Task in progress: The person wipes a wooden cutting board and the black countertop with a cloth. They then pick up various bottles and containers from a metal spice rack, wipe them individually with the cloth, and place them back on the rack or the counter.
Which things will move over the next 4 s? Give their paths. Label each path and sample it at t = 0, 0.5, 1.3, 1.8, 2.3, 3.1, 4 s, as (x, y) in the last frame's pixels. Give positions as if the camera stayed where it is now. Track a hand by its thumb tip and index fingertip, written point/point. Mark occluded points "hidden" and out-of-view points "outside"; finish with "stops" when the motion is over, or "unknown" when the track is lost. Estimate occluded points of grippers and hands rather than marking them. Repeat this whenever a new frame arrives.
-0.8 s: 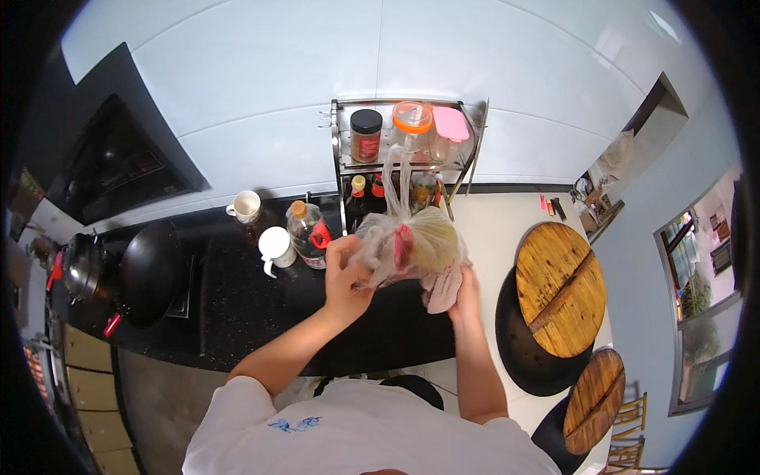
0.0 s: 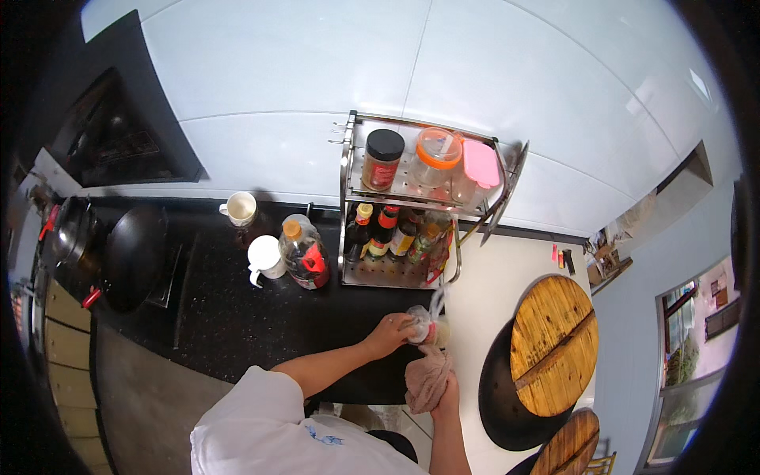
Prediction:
plastic bag with a red-lidded jar: (427, 328) (398, 330) stops
pinkish-brown cloth: (426, 379) (423, 347) (402, 257) (369, 318) (380, 162) (379, 193) (370, 177)
black-lidded jar with red label: (381, 160) (385, 158) (387, 291) (340, 271) (288, 276) (298, 281) (286, 277)
left hand: (407, 341)/(413, 329) (408, 206)/(389, 163) (387, 303)/(386, 262) (357, 289)/(328, 244) (313, 298)/(283, 254) (322, 307)/(296, 262) (312, 298)/(282, 254)
right hand: (445, 368)/(435, 359) (446, 336)/(426, 322) (398, 284)/(411, 263) (373, 301)/(379, 282) (371, 213)/(372, 153) (382, 195)/(388, 174) (392, 178)/(391, 160)

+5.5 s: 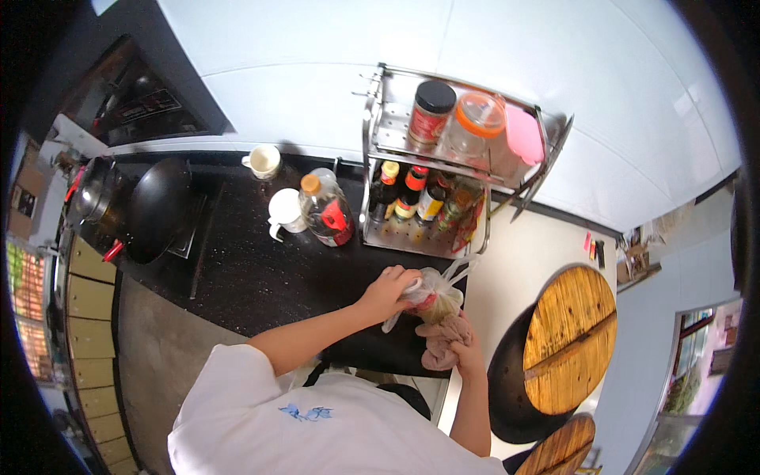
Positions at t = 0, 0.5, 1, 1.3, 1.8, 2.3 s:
plastic bag with a red-lidded jar: (432, 298) (460, 63) (467, 70) (475, 74) stops
pinkish-brown cloth: (442, 342) (436, 309) (452, 318) (447, 288) (300, 310) (331, 319)
left hand: (409, 303)/(417, 274) (421, 68)/(400, 24) (437, 70)/(401, 16) (331, 198)/(323, 162) (283, 267)/(269, 248) (296, 235)/(292, 234)
right hand: (449, 346)/(456, 308) (444, 322)/(453, 282) (449, 317)/(470, 299) (427, 294)/(446, 276) (303, 325)/(291, 312) (332, 329)/(333, 311)

